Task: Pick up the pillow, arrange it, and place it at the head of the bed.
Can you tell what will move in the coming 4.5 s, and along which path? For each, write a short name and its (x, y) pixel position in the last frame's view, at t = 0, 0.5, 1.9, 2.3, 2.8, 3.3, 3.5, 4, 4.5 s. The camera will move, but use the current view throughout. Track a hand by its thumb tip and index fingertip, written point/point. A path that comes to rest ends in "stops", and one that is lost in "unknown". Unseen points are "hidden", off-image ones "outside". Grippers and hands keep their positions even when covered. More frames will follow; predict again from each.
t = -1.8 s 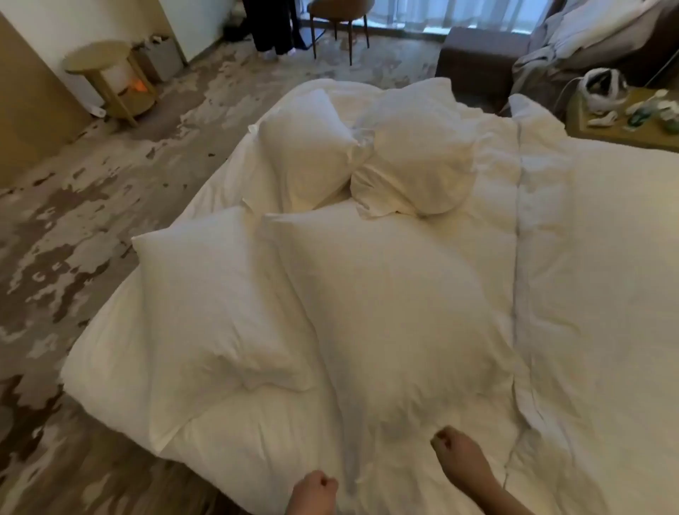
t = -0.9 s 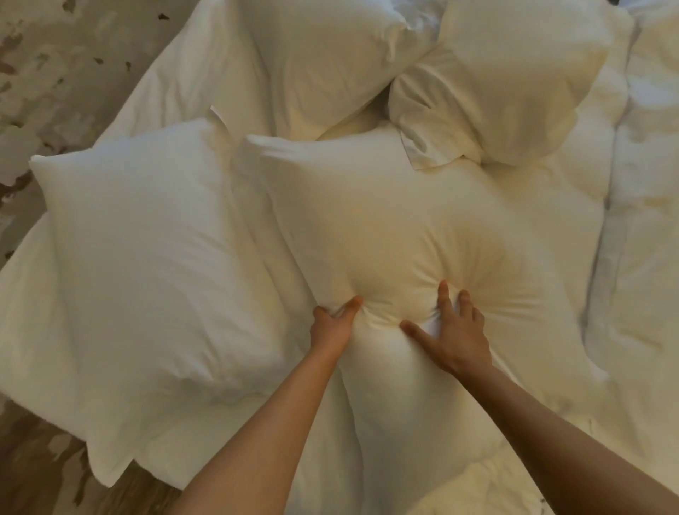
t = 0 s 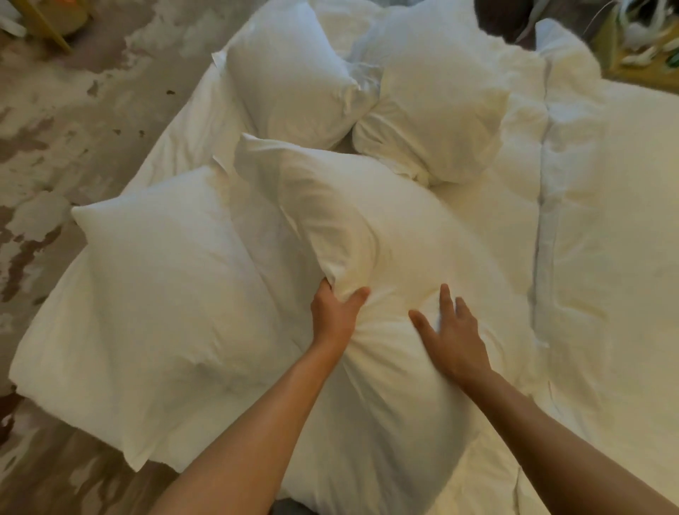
large white pillow: (387, 313) (434, 395) outside outside outside outside outside outside outside
left hand: (369, 290)/(345, 279) (462, 388)/(440, 339) (556, 476)/(542, 461) (489, 486)/(488, 481) (427, 430)/(422, 427) (363, 396)/(368, 345) (340, 387)/(340, 333) (347, 396)/(351, 334) (457, 491)/(439, 492)
right hand: (414, 312)/(447, 285) (491, 370)/(511, 320) outside outside outside outside outside outside outside

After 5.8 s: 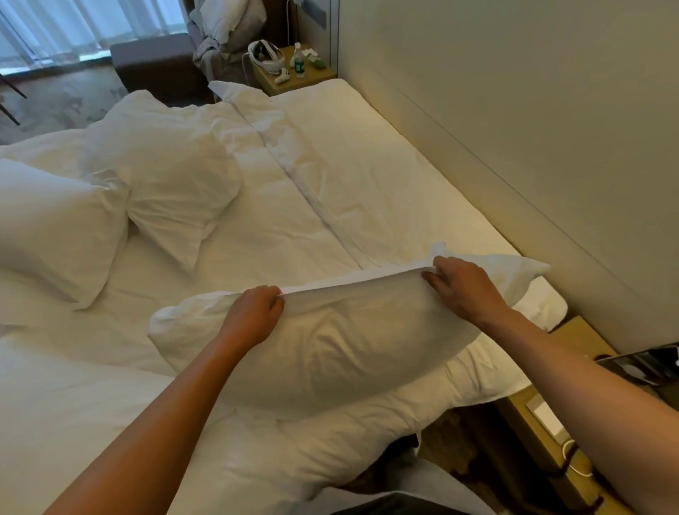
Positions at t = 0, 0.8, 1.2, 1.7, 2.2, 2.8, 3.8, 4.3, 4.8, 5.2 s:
large white pillow: (345, 338) (459, 300) (577, 239) (511, 241) (497, 238) (506, 229) (568, 181) (553, 172) (555, 177) (545, 185)
left hand: (278, 296)/(273, 312) (352, 217)/(350, 234) (474, 160)/(467, 175) (444, 188)/(445, 198) (438, 194)/(439, 205) (432, 175)/(435, 186) (500, 116)/(500, 127) (503, 77)/(499, 90) (525, 156)/(515, 145) (508, 183)/(495, 174)
right hand: (427, 274)/(445, 283) (535, 198)/(544, 212) (655, 169)/(658, 186) (582, 214)/(586, 227) (582, 215)/(574, 218) (588, 202)/(577, 209) (664, 183)/(647, 194) (643, 157)/(637, 174) (619, 176)/(620, 173) (556, 163)/(574, 154)

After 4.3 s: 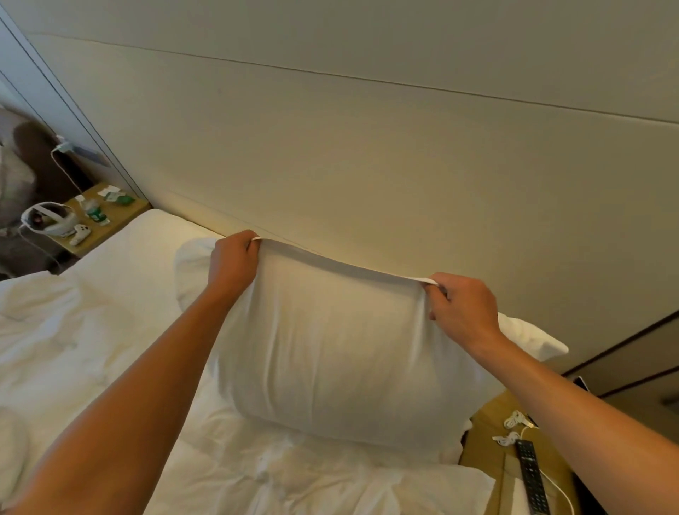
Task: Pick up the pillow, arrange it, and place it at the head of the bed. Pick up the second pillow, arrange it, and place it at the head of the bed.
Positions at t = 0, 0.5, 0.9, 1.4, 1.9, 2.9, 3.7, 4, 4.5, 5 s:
large white pillow: (350, 350) (374, 296) (374, 296) (359, 310) (364, 274) (355, 294) (391, 291) (389, 293) (388, 304) (388, 304)
left hand: (250, 237)/(258, 247) (339, 273)/(327, 260) (341, 302)/(327, 290) (351, 325)/(310, 310) (362, 284)/(325, 265) (365, 319)/(327, 296) (407, 326)/(375, 301) (393, 325)/(370, 307) (301, 424)/(282, 422) outside
right hand: (432, 283)/(436, 305) (431, 267)/(431, 259) (373, 263)/(386, 242) (351, 277)/(360, 283) (363, 235)/(367, 233) (369, 279)/(379, 285) (433, 283)/(425, 270) (420, 297)/(414, 281) (357, 375)/(346, 351) outside

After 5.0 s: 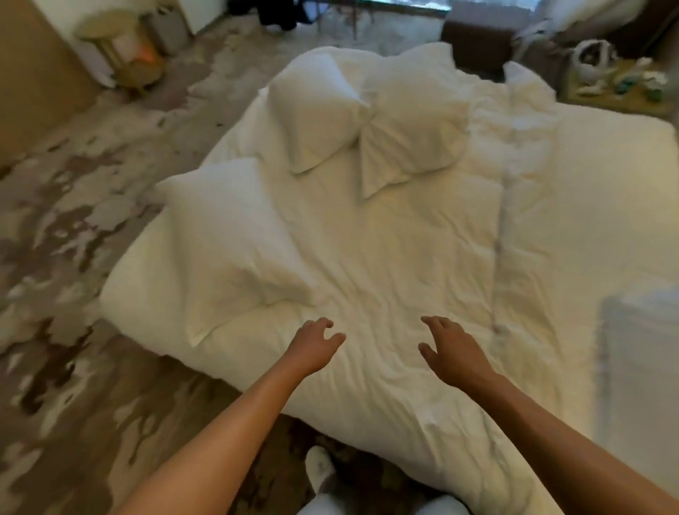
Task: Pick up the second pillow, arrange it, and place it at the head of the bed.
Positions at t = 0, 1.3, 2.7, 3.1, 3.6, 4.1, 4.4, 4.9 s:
smaller white pillow: (233, 244) (247, 249) (237, 262) (227, 302) (301, 301) (361, 329) (358, 325) (366, 310)
left hand: (344, 331)/(332, 323) (162, 251)/(156, 261) (176, 230)/(174, 233) (165, 263)/(166, 260) (228, 256)/(223, 257) (312, 251)/(311, 250) (312, 247)/(311, 249) (324, 226)/(324, 230)
right hand: (420, 343)/(425, 316) (191, 247)/(207, 227) (198, 231)/(205, 201) (176, 249)/(163, 225) (250, 251)/(283, 240) (329, 275)/(349, 291) (344, 284)/(356, 288) (402, 285)/(402, 288)

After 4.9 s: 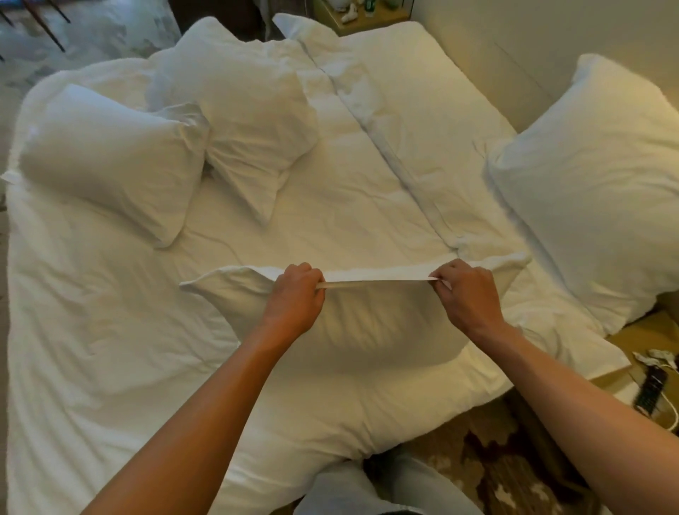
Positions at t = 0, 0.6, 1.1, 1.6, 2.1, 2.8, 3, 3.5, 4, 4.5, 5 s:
smaller white pillow: (366, 316) (366, 333) (363, 345) (481, 331) (644, 349) (623, 244) (590, 226) (556, 244) (541, 242) (563, 218) (531, 228)
left hand: (321, 284)/(321, 287) (300, 307)/(301, 311) (309, 321)/(312, 334) (490, 277)/(490, 286) outside outside (634, 144)/(623, 127) (586, 203)/(581, 171) (573, 200)/(567, 170) (601, 167)/(587, 129) (560, 208)/(519, 186)
right hand: (436, 280)/(435, 282) (443, 308)/(450, 313) (472, 332)/(484, 351) outside outside outside outside (617, 215)/(643, 194) (598, 208)/(601, 216) (636, 148)/(639, 163) (580, 182)/(604, 182)

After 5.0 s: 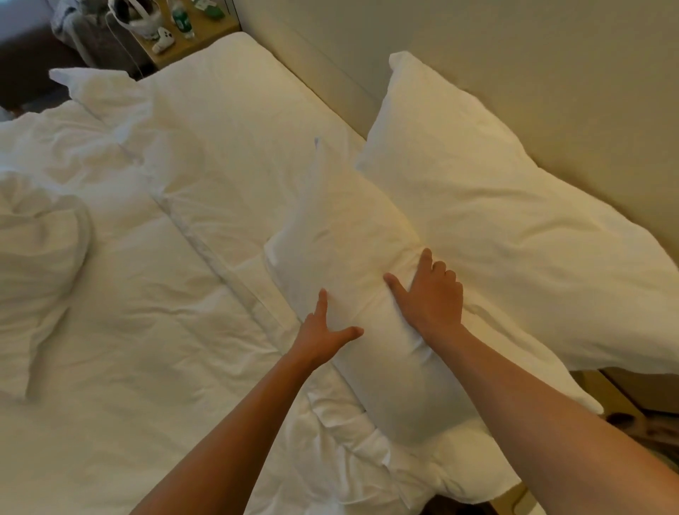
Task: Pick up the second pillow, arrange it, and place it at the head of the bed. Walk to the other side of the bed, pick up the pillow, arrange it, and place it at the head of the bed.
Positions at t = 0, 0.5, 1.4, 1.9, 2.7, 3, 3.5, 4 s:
smaller white pillow: (387, 303) (411, 285) (395, 289) (395, 296) (401, 310) (401, 310) hidden hidden
left hand: (364, 327)/(320, 288) (425, 287)/(373, 253) (418, 316)/(370, 277) (463, 367)/(409, 327) outside outside unknown
right hand: (391, 272)/(433, 254) (445, 240)/(466, 253) (452, 271)/(463, 246) (487, 324)/(500, 296) outside outside unknown

